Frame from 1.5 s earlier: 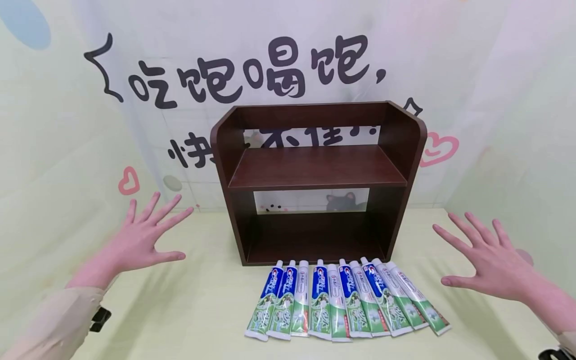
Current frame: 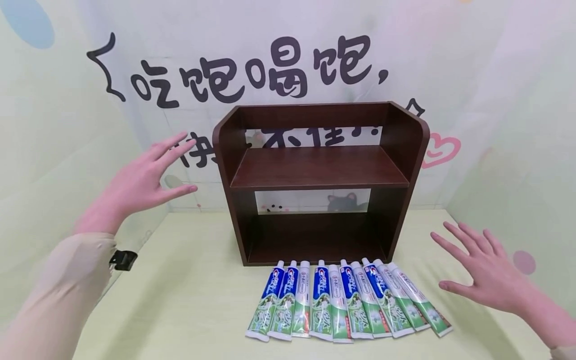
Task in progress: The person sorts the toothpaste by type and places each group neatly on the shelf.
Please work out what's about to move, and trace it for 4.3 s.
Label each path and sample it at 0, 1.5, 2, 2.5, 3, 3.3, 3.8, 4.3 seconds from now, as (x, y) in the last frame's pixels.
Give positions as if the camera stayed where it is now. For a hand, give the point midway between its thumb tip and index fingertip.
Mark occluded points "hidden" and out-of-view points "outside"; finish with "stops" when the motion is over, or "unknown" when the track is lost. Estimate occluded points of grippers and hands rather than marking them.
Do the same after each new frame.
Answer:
left hand: (186, 166) (217, 136) stops
right hand: (426, 259) (412, 274) (407, 272) (402, 270) (397, 277) (396, 283) stops

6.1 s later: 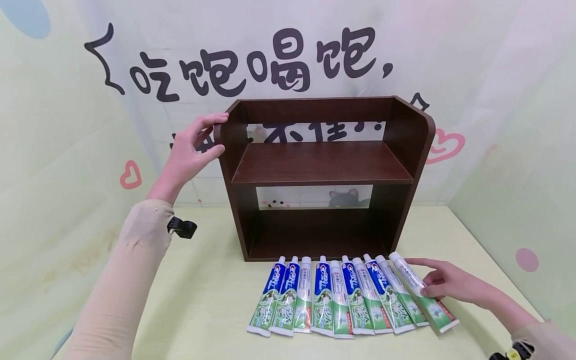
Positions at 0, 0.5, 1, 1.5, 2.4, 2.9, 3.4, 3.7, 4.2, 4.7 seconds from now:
white and green toothpaste tube: (423, 293) (416, 283) (401, 269) (383, 255) (349, 209) (332, 181) (312, 155) (294, 144) (277, 132) (266, 135)
right hand: (402, 275) (396, 265) (385, 252) (367, 240) (338, 195) (323, 169) (303, 146) (290, 137) (271, 126) (261, 128)

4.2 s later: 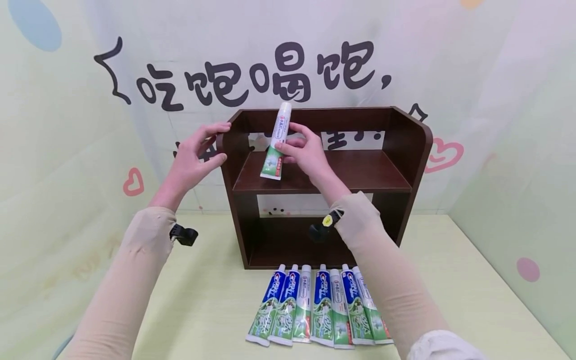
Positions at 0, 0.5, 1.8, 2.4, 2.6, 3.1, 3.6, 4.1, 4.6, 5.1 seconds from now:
white and green toothpaste tube: (278, 141) (267, 144) (248, 164) stops
right hand: (273, 134) (262, 137) (240, 161) (240, 172) stops

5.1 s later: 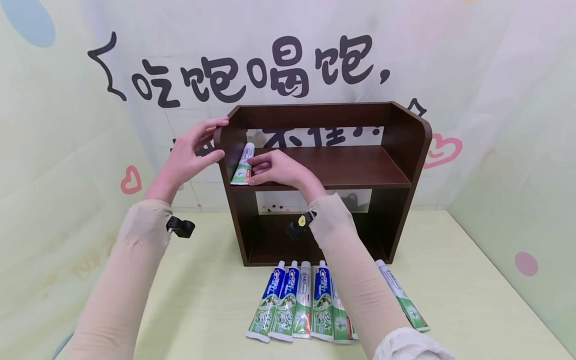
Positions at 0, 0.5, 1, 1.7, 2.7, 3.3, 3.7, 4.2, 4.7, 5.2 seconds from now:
right hand: (240, 172) (240, 172) (240, 172) (255, 159) (331, 159) (355, 184) (365, 199) (374, 217) (386, 231) (386, 244)

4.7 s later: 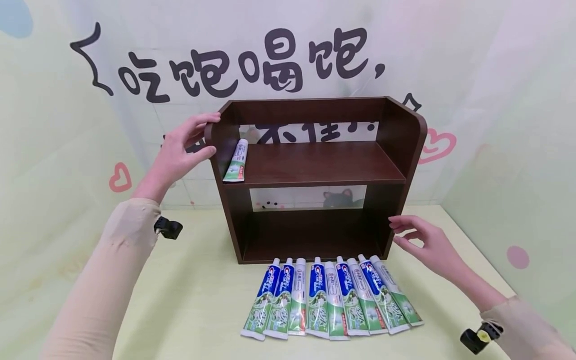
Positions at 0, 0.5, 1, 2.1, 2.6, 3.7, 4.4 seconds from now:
right hand: (381, 229) (381, 241) (381, 251) (378, 266) (377, 274) (378, 281) (380, 282)

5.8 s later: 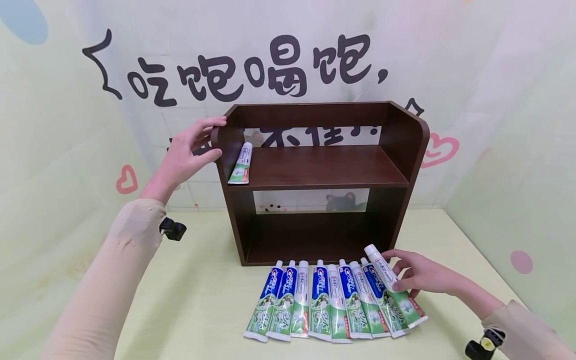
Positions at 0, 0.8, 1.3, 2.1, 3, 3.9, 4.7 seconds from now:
white and green toothpaste tube: (396, 286) (378, 274) (364, 267) (346, 255) (322, 215) (297, 163) (280, 145)
right hand: (374, 270) (358, 259) (347, 253) (329, 242) (308, 203) (287, 153) (271, 138)

